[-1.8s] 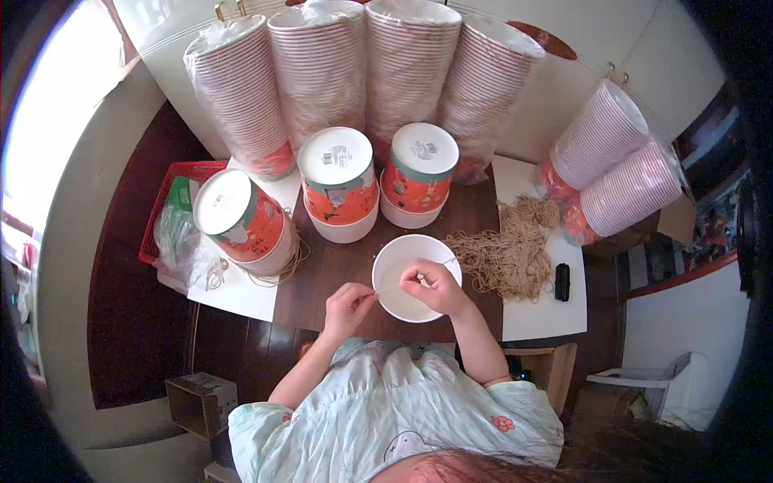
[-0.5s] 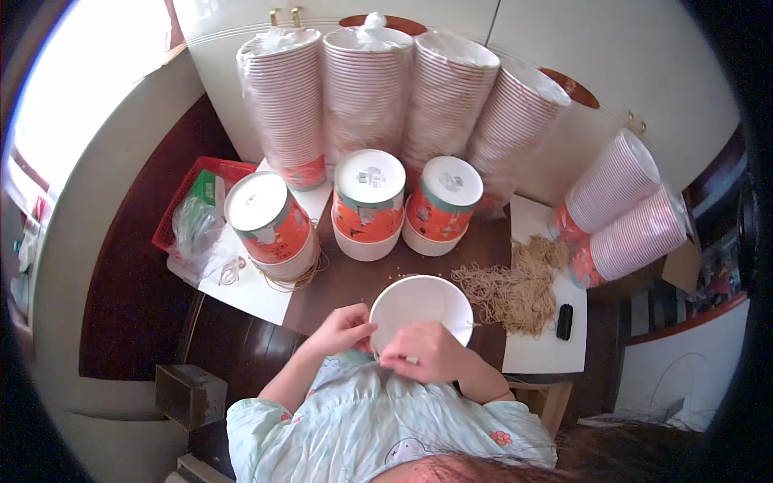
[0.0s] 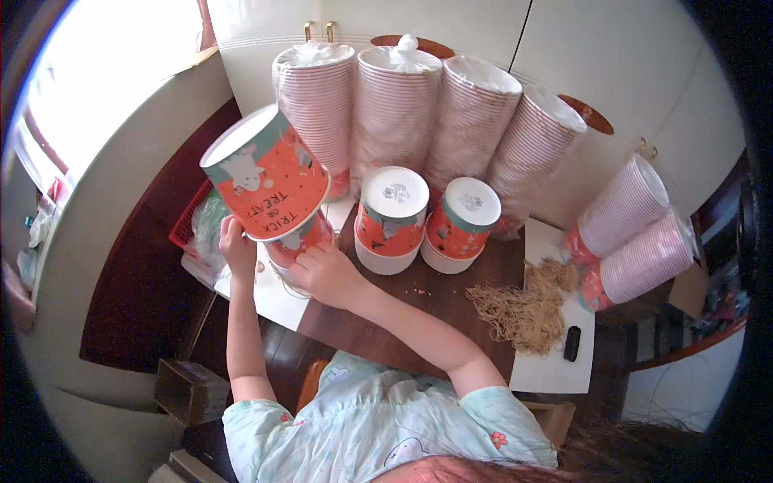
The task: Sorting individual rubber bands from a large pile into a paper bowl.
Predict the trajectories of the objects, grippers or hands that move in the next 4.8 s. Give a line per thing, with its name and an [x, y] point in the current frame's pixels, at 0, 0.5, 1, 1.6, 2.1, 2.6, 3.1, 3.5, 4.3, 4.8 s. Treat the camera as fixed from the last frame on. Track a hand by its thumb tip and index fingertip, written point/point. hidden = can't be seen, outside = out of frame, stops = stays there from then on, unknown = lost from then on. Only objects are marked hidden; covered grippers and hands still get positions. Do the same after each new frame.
orange and teal paper bucket: [266, 173] [289, 218] stops
orange and teal paper bucket: [393, 210] [393, 210] [393, 210] [394, 211] [400, 196] [429, 185] [463, 185] [524, 250] [466, 288] [463, 288]
orange and teal paper bucket: hidden hidden hidden hidden [390, 247] [379, 236] [379, 212] [413, 186] [417, 198] [431, 194]
left hand: [252, 223]/[247, 224] [254, 243]/[247, 226] [294, 234]/[290, 223] [304, 233]/[299, 227] [309, 235]/[304, 222] [369, 235]/[376, 230] [373, 224]/[379, 226] [362, 220]/[367, 222] [370, 244]/[365, 236] [415, 272]/[419, 255]
right hand: [303, 277]/[304, 274] [306, 285]/[303, 283] [370, 242]/[371, 225] [401, 226]/[405, 217] [412, 214]/[418, 205] [461, 216]/[472, 208] [509, 229]/[521, 221] [575, 278]/[571, 259] [522, 301]/[513, 290] [525, 309]/[513, 300]

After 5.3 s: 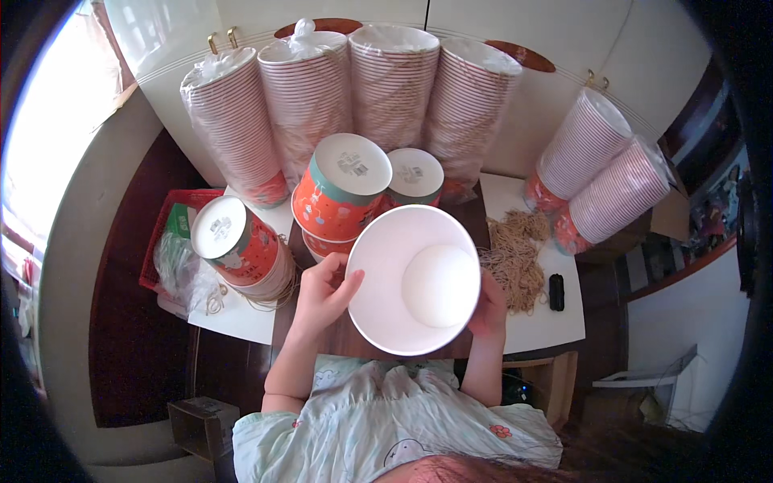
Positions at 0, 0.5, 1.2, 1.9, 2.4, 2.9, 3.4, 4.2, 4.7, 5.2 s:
orange and teal paper bucket: [414, 279] [384, 304] [395, 329] [391, 332] [387, 337] [401, 304] [390, 248] [398, 263] [390, 266] [388, 321]
left hand: [359, 274]/[357, 258] [383, 252]/[384, 236] [396, 275]/[384, 271] [393, 278]/[386, 270] [394, 284]/[386, 277] [379, 260]/[382, 249] [334, 251]/[336, 235] [326, 283]/[314, 282] [354, 217]/[354, 211] [395, 305]/[406, 260]
right hand: [488, 274]/[467, 261] [453, 286]/[436, 283] [410, 270]/[400, 265] [407, 268]/[400, 266] [402, 275]/[397, 273] [448, 245]/[442, 236] [441, 300]/[447, 264] [450, 306]/[469, 276] [435, 310]/[437, 304] [424, 292]/[421, 295]

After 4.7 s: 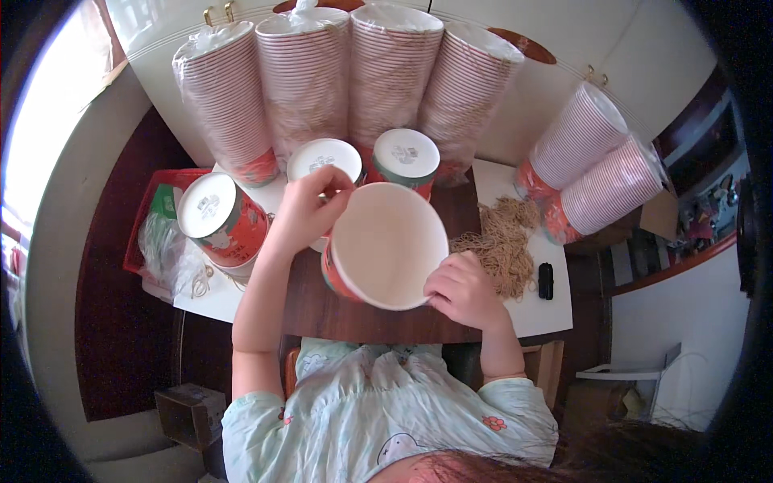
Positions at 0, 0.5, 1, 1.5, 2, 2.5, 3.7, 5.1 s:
orange and teal paper bucket: [384, 246] [379, 303] [383, 321] [390, 322] [388, 300] [399, 306] stops
piece of tan twine: hidden hidden hidden hidden hidden hidden [420, 267] [427, 283]
left hand: [348, 195]/[348, 188] [387, 287]/[398, 241] [383, 304]/[387, 275] [390, 310]/[384, 298] [366, 292]/[362, 282] [356, 294]/[351, 293] [353, 291]/[352, 293] [359, 323]/[358, 314]
right hand: [429, 293]/[432, 287] [416, 274]/[412, 277] [400, 296]/[397, 299] [398, 300]/[390, 303] [396, 299]/[398, 295] [376, 314]/[381, 307] [427, 268]/[420, 262] [369, 314]/[366, 312]

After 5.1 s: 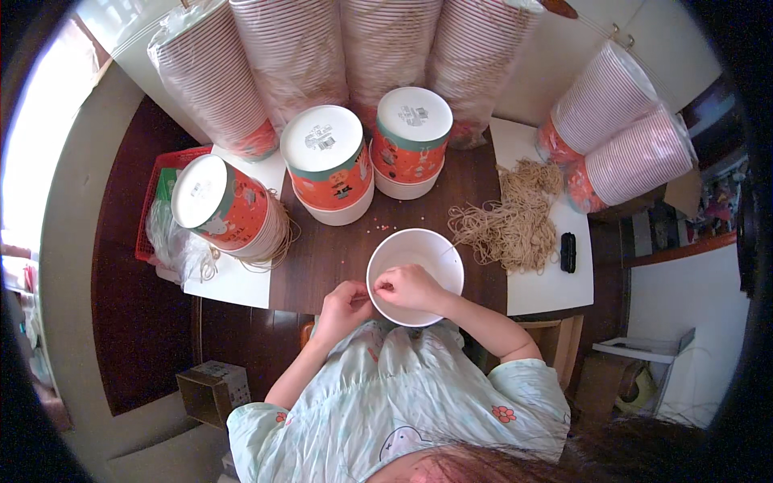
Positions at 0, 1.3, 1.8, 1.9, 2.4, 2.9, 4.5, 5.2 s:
piece of tan twine: [442, 256] [438, 256] [438, 248] [438, 249] [368, 293] [367, 278] [369, 280] [369, 287]
left hand: [371, 301]/[369, 291] [364, 276]/[366, 276] [374, 281]/[374, 278] [374, 280]/[374, 278] [363, 277]/[359, 276] [363, 276]/[358, 270] [364, 285]/[363, 280] [362, 284]/[367, 286]
right hand: [380, 291]/[378, 289] [395, 287]/[388, 279] [391, 281]/[386, 277] [388, 284]/[386, 278] [377, 312]/[381, 306] [374, 285]/[377, 280] [376, 283]/[376, 278] [376, 291]/[370, 278]

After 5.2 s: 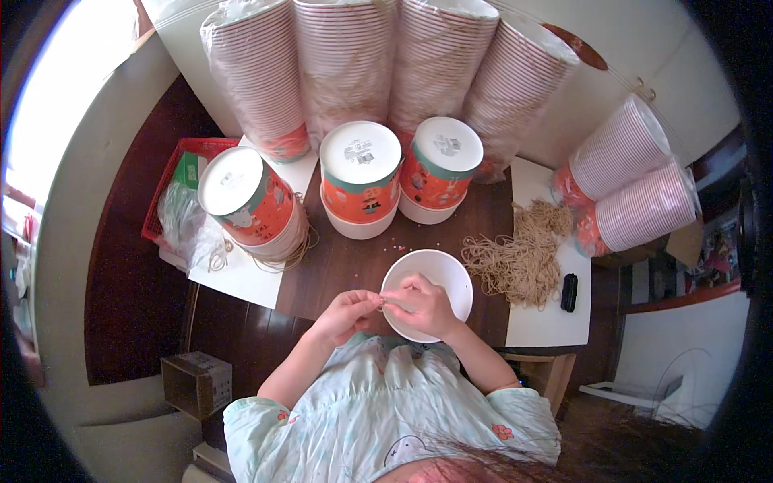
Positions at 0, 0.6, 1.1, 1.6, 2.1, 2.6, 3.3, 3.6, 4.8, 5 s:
piece of tan twine: [383, 302] [383, 300] [380, 298] [386, 301] [386, 300] [384, 303] [393, 290] [396, 298] [410, 308] [457, 317]
left hand: [376, 298]/[380, 301] [380, 304]/[383, 301] [365, 294]/[364, 294] [381, 306]/[381, 303] [381, 301]/[381, 300] [375, 301]/[373, 300] [369, 310]/[367, 302] [368, 312]/[366, 307] stops
right hand: [390, 306]/[387, 292] [390, 297]/[390, 293] [391, 298]/[389, 296] [390, 299]/[389, 297] [390, 298]/[389, 296] [391, 301]/[391, 302] [379, 297]/[387, 283] [382, 306]/[390, 298] [408, 313]/[419, 302] [506, 320]/[499, 318]

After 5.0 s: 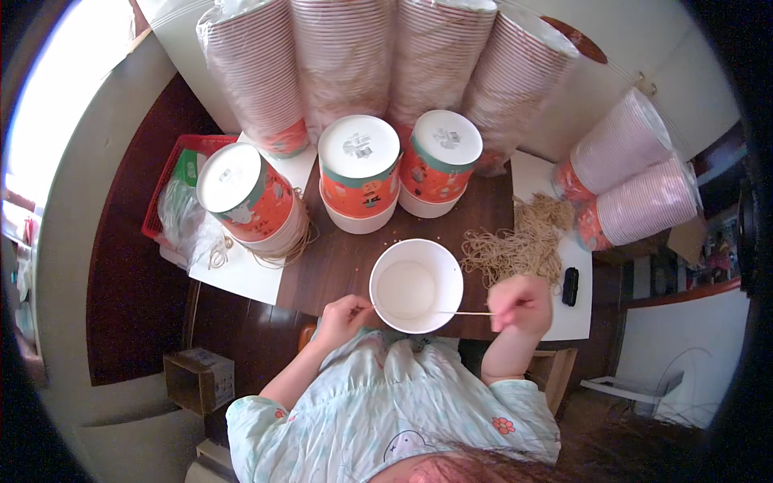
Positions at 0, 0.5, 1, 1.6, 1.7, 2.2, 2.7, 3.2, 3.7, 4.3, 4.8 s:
orange and teal paper bucket: [415, 285] [428, 288] [442, 287] [443, 290] [443, 291] [442, 291] [445, 290] [450, 278] stops
piece of tan twine: [459, 313] [497, 314] [473, 294] [480, 313] [479, 315] [477, 317] [479, 309] [477, 275] [469, 264] [410, 289] [469, 267]
left hand: [369, 310]/[367, 306] [406, 270]/[407, 261] [432, 248]/[430, 242] [401, 282]/[393, 279] [401, 283]/[393, 280] [400, 285]/[394, 280] [402, 289]/[396, 284] [407, 299]/[402, 291] [398, 297]/[396, 288] [379, 296]/[379, 296] [410, 286]/[414, 279]
right hand: [508, 317]/[501, 315] [553, 321]/[538, 321] [462, 275]/[458, 272] [419, 277]/[419, 275] [417, 278]/[417, 278] [414, 285]/[414, 283] [417, 281]/[418, 281] [413, 285]/[413, 284] [408, 290]/[408, 285] [419, 290]/[419, 280] [428, 287]/[425, 284]

